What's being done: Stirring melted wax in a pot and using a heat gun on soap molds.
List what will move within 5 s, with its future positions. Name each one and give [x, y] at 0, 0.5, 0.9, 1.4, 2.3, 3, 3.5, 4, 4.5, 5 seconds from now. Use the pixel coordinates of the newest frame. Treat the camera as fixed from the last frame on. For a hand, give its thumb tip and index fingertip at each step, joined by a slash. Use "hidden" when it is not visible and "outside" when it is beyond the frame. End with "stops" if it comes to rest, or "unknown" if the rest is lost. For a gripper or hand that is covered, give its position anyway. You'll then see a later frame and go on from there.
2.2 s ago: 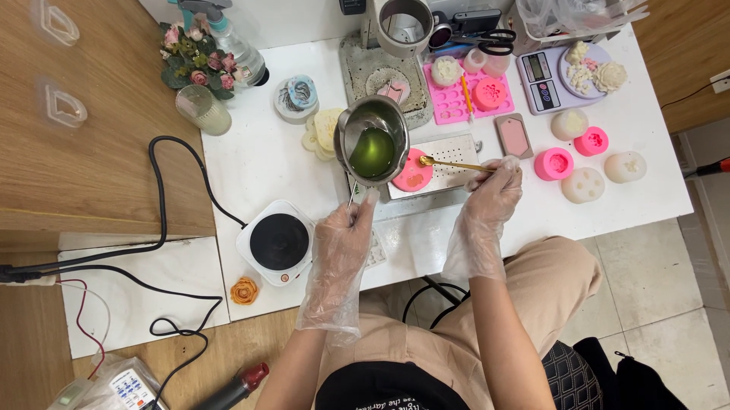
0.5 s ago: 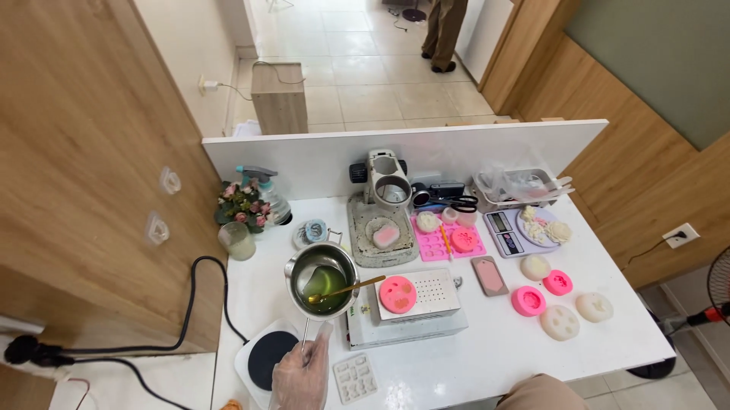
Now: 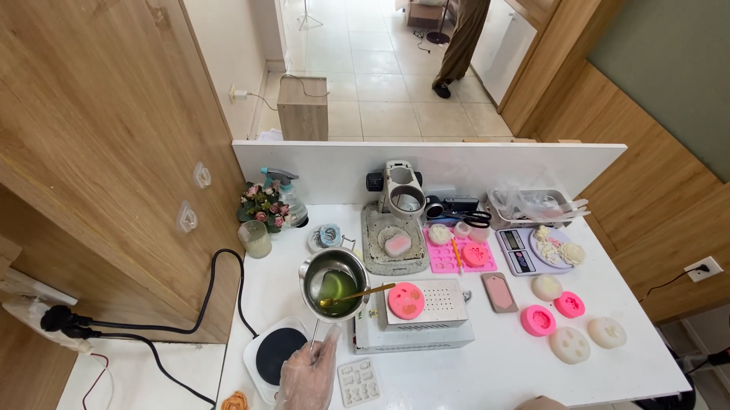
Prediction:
steel melting pot with wire handle: [334, 285] [339, 286] [359, 293] [388, 300] [385, 283] [384, 291] [375, 295] stops
small gold spoon: [357, 295] [357, 295] [357, 295] [399, 293] [412, 257] [408, 278] [406, 283] [403, 291] [413, 290] [411, 297]
left hand: [334, 338]/[329, 360] [338, 343]/[333, 366] [357, 348]/[351, 376] [381, 354]/[367, 379] [376, 328]/[366, 357] [375, 335]/[361, 361] [370, 341]/[360, 365] [368, 337]/[358, 367] [364, 338]/[355, 362] [364, 342]/[355, 368]

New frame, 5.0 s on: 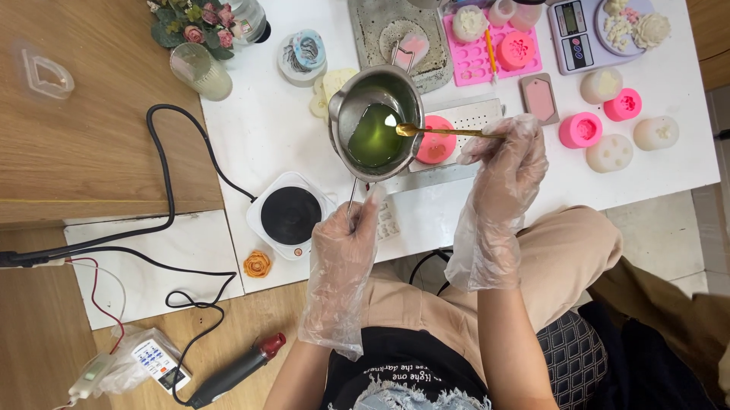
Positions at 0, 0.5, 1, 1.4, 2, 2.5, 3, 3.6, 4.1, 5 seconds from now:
steel melting pot with wire handle: [376, 123] [360, 134] [297, 178] [276, 224] [288, 215] [266, 222] [259, 233] stops
small gold spoon: [440, 131] [404, 157] [295, 223] stops
left hand: [377, 200]/[368, 229] [364, 209]/[360, 236] [316, 234]/[320, 262] [303, 264]/[311, 292] [314, 256]/[323, 282] [287, 268]/[296, 272] [256, 315]/[239, 320] [273, 378]/[262, 376] outside outside
right hand: [528, 128]/[497, 132] [465, 154]/[440, 159] [432, 193]/[425, 186] [460, 174]/[449, 175] [480, 177]/[473, 175] [566, 186]/[567, 177] [565, 242]/[565, 231] [467, 271]/[462, 263] [334, 258]/[315, 211] outside

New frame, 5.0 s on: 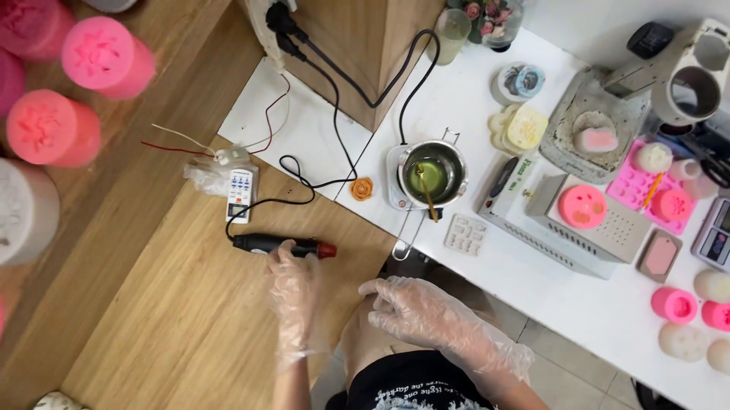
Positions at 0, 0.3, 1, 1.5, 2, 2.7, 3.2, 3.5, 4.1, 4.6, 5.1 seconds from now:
black heat gun with red nozzle: [283, 246] [309, 234] [299, 236] [406, 144] outside [548, 257] [535, 259] [538, 255] [541, 249] stops
left hand: [307, 251]/[292, 243] [308, 239]/[318, 216] [310, 232]/[312, 222] [505, 232]/[508, 150] [652, 276]/[644, 247] [481, 311]/[470, 309] [477, 307]/[476, 304] [511, 314]/[480, 298] [480, 293]/[473, 296] [469, 288]/[472, 290] [466, 290]/[471, 293]
right hand: [377, 315]/[368, 287] [361, 307]/[360, 278] [388, 303]/[385, 252] [432, 289]/[512, 218] outside [587, 286]/[562, 308] [576, 289]/[561, 301] [576, 286]/[562, 295] [577, 280]/[560, 282] [577, 277]/[561, 283] [578, 276]/[561, 275]

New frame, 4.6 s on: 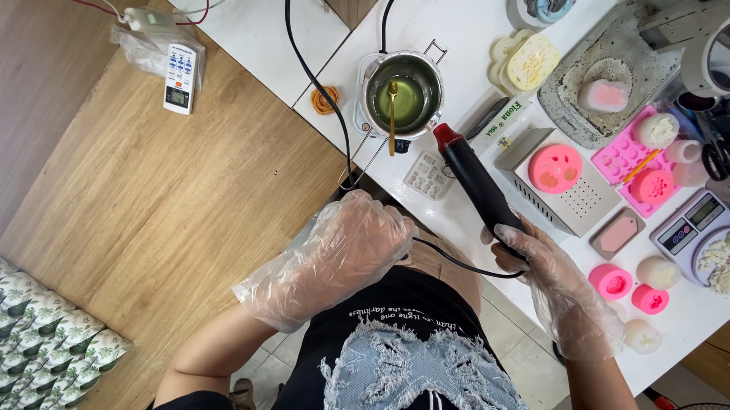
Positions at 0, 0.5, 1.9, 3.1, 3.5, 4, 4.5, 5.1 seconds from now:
left hand: [369, 217]/[370, 221] [368, 220]/[371, 223] [368, 219]/[376, 221] [370, 225]/[377, 227] [372, 223]/[386, 220] [373, 225]/[384, 223] [372, 220]/[382, 217] [374, 218]/[381, 217]
right hand: [502, 227]/[488, 231] [503, 226]/[489, 223] [509, 225]/[494, 223] [507, 224]/[489, 224] [507, 227]/[488, 223] [507, 226]/[489, 224] [506, 234]/[488, 228] [518, 222]/[500, 224]

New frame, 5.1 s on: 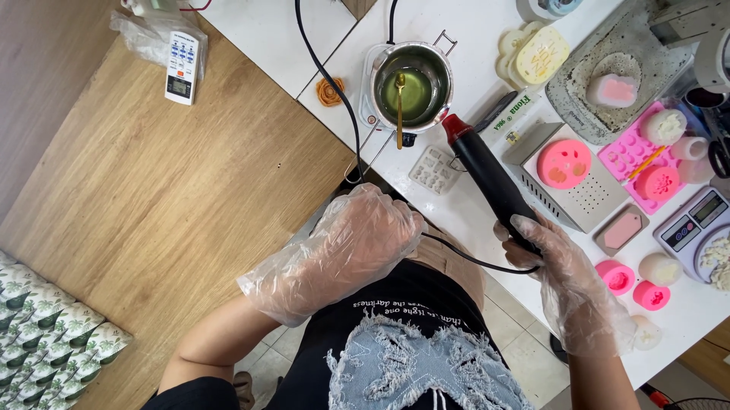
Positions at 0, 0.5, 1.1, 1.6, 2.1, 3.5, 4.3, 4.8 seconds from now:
black heat gun with red nozzle: [490, 180] [493, 181] [483, 178] [481, 165] [401, 149] [294, 51] [278, 41] [288, 55]
left hand: [379, 214]/[386, 213] [383, 215]/[382, 221] [385, 218]/[378, 214] [376, 225]/[366, 212] [286, 204]/[291, 196] [228, 101]/[249, 69] [254, 65]/[252, 44] [278, 105]/[281, 95]
right hand: [521, 219]/[502, 221] [523, 219]/[503, 218] [518, 218]/[494, 218] [517, 210]/[483, 224] [408, 215]/[390, 201] [247, 97]/[259, 82] [250, 143]/[248, 128] [330, 126]/[320, 125]

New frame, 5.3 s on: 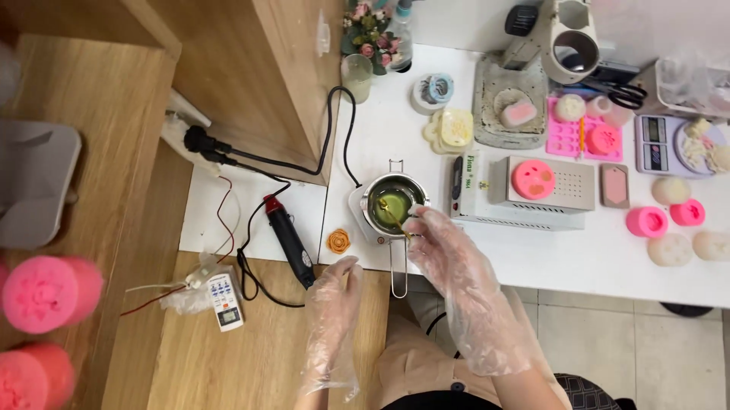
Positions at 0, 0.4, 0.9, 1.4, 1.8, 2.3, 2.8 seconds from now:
left hand: [355, 268]/[353, 259] [362, 253]/[361, 245] [365, 247]/[365, 239] [361, 243]/[358, 232] [369, 241]/[359, 229] [467, 242]/[456, 227] [631, 277]/[650, 261]
right hand: [437, 221]/[420, 214] [510, 207]/[492, 200] [588, 266]/[568, 250] [710, 337]/[687, 324] outside outside [677, 309]/[659, 298]

